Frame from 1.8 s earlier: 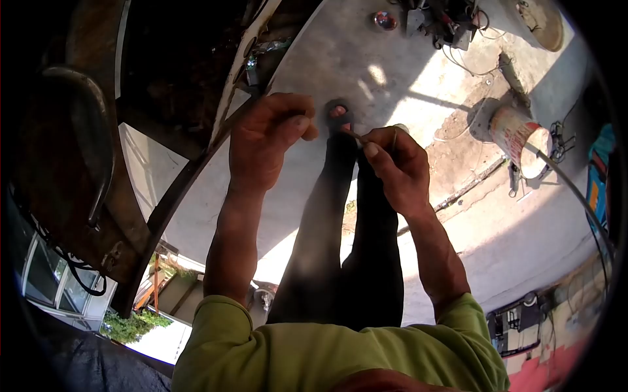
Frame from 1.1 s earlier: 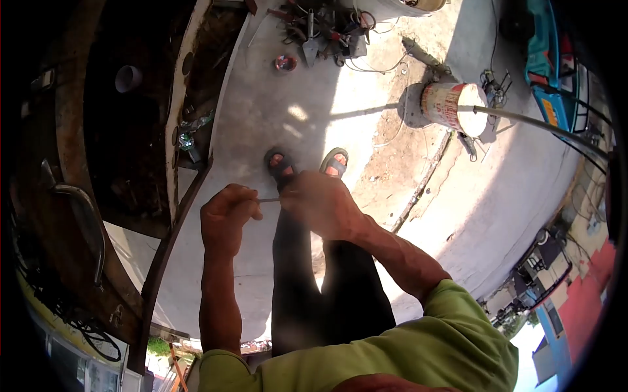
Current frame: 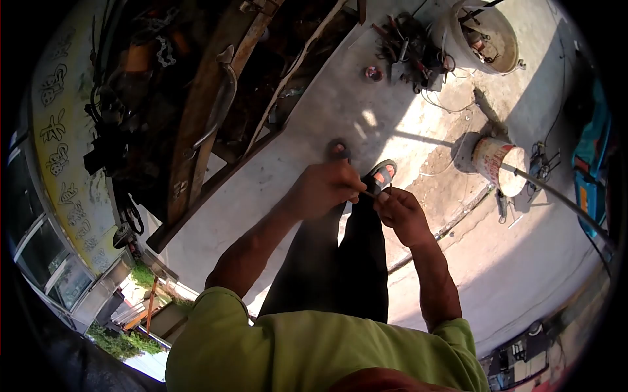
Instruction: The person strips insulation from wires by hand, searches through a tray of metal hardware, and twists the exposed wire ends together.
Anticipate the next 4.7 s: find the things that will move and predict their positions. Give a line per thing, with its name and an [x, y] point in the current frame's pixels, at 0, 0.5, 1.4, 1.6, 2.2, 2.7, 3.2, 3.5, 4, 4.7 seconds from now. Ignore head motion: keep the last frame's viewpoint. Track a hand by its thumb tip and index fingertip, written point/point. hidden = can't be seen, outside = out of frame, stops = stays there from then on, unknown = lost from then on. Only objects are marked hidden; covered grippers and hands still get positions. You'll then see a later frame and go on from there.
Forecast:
short bent metal wire piece: [371, 195] [359, 196] [356, 196] [358, 196] [359, 202] [360, 203] stops
left hand: [353, 191]/[361, 187] [342, 192]/[346, 190] [337, 195]/[343, 191] [340, 196]/[345, 191] [345, 196]/[349, 199] [344, 198]/[349, 197] [342, 198]/[347, 197] [340, 197]/[346, 193] [343, 200]/[351, 193] [349, 203]/[354, 197]
right hand: [382, 193]/[381, 207] [371, 201]/[371, 199] [361, 201]/[359, 205] [360, 201]/[362, 204] [364, 208]/[366, 207] [365, 209]/[365, 202] [363, 210]/[365, 204] [362, 210]/[364, 203] [365, 209]/[366, 206] [367, 208]/[371, 211]

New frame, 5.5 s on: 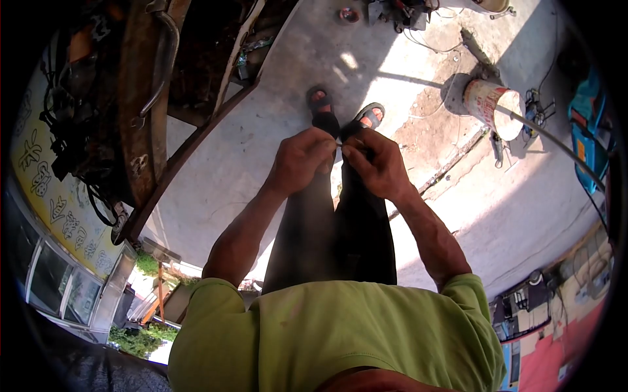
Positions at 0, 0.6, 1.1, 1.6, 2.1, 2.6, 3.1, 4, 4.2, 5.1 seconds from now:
short bent metal wire piece: [343, 145] [339, 149] [344, 156] [344, 160] [342, 154] [331, 152] [316, 98] [269, 71] [261, 73] [258, 75]
left hand: [329, 142]/[332, 147] [327, 143]/[325, 155] [336, 156]/[332, 160] [335, 157]/[330, 156] [329, 146]/[322, 167] [322, 145]/[320, 159] [301, 98]/[297, 106] [259, 75]/[258, 73] [252, 79]/[251, 74] [231, 70]/[235, 73]
right hand: [348, 149]/[351, 145] [344, 151]/[345, 155] [350, 154]/[351, 161] [350, 155]/[352, 166] [344, 155]/[346, 151] [335, 151]/[340, 154] [313, 104]/[314, 100] [267, 75]/[273, 77] [261, 76]/[266, 80] [249, 69]/[241, 69]

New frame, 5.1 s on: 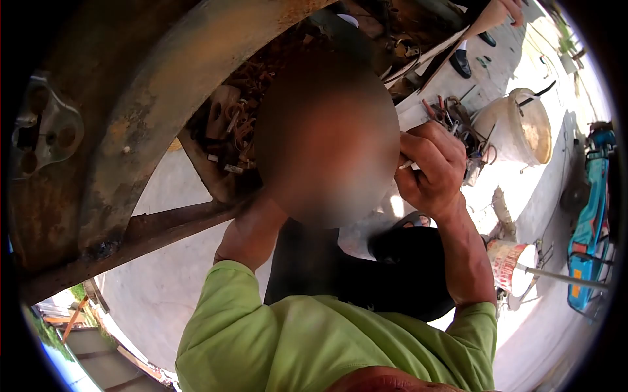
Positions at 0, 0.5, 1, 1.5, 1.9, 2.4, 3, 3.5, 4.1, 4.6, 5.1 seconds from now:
short bent metal wire piece: [405, 165] [403, 130] [386, 129] [370, 129] [374, 123] [372, 122] [375, 122] [374, 122] [373, 122] [387, 94] [393, 96]
left hand: [361, 132]/[361, 142] [218, 251]/[219, 242] [235, 80]/[238, 72] [272, 71]/[268, 69] [266, 72]/[264, 70] [292, 66]/[293, 62] [288, 61]/[290, 55] [269, 59]/[262, 54] [298, 66]/[302, 58] [299, 76]/[297, 68] [288, 42]/[291, 35]
right hand: [392, 147]/[393, 137] [388, 133]/[391, 120] [380, 141]/[381, 129] [367, 136]/[368, 125] [372, 131]/[372, 117] [370, 128]/[370, 118] [373, 129]/[372, 118] [375, 129]/[374, 119] [372, 128]/[371, 118] [388, 98]/[380, 112] [399, 97]/[383, 105]

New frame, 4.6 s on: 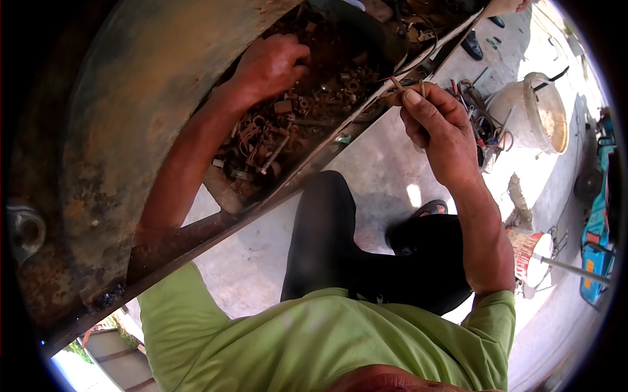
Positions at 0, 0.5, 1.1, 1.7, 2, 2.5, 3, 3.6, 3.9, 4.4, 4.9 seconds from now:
short bent metal wire piece: [407, 89] [413, 91] [419, 85] [422, 88] [424, 86] [425, 84] [425, 83] [428, 84] [427, 85] [430, 88] [424, 86]
left hand: [305, 68]/[301, 60] [288, 32]/[292, 25] [294, 50]/[294, 44] [289, 34]/[296, 31] [265, 4]/[275, 7] [298, 23]/[299, 15] [310, 49]/[312, 35] [305, 53]/[308, 40] [338, 87]/[343, 78] [306, 47]/[302, 42] [326, 63]/[330, 53]
right hand: [409, 94]/[400, 110] [420, 92]/[402, 101] [425, 89]/[408, 95] [426, 92]/[409, 100] [428, 91]/[410, 98] [429, 93]/[414, 100] [428, 88]/[420, 101] [431, 93]/[417, 101] [430, 94]/[416, 101] [429, 92]/[413, 99] [426, 93]/[409, 99]

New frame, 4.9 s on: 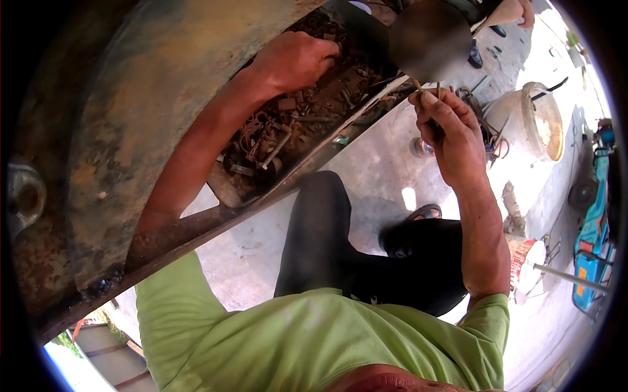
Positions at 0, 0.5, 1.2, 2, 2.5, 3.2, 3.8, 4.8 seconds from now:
short bent metal wire piece: [427, 89] [421, 91] [426, 93] [419, 94] [415, 94] [424, 89] [429, 92] [431, 99]
left hand: [331, 63]/[336, 53] [346, 79]/[344, 74] [359, 40]/[361, 34] [387, 77]/[390, 72] [379, 75]/[381, 70] [397, 73]/[403, 66] [404, 80]/[409, 73] [405, 87]/[402, 91]
right hand: [429, 96]/[412, 102] [424, 101]/[411, 109] [431, 110]/[425, 110] [426, 112]/[420, 108] [422, 109]/[415, 106] [430, 100]/[428, 102] [430, 104]/[436, 99] [426, 108]/[422, 112]

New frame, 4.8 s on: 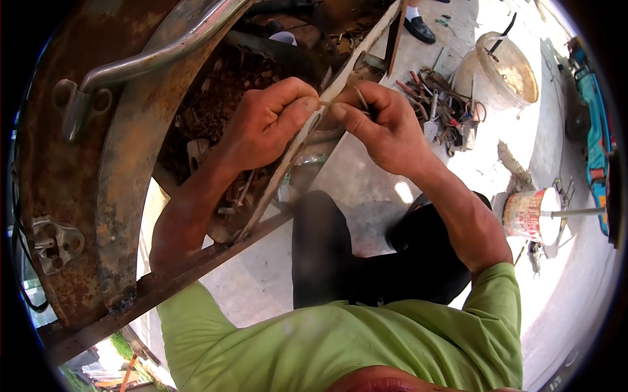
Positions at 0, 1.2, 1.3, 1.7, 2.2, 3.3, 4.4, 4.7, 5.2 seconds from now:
left hand: [311, 102]/[314, 106] [318, 108]/[315, 119] [315, 104]/[313, 121] [319, 108]/[320, 116] [315, 111]/[316, 117] [319, 112]/[316, 108] [281, 88]/[283, 77] [308, 118]/[318, 98] [270, 86]/[268, 75]
right hand: [338, 111]/[339, 116] [337, 117]/[343, 115] [337, 115]/[343, 106] [341, 115]/[346, 104] [334, 118]/[342, 117] [336, 107]/[339, 121] [335, 109]/[338, 109] [335, 111]/[343, 111] [337, 112]/[345, 111]

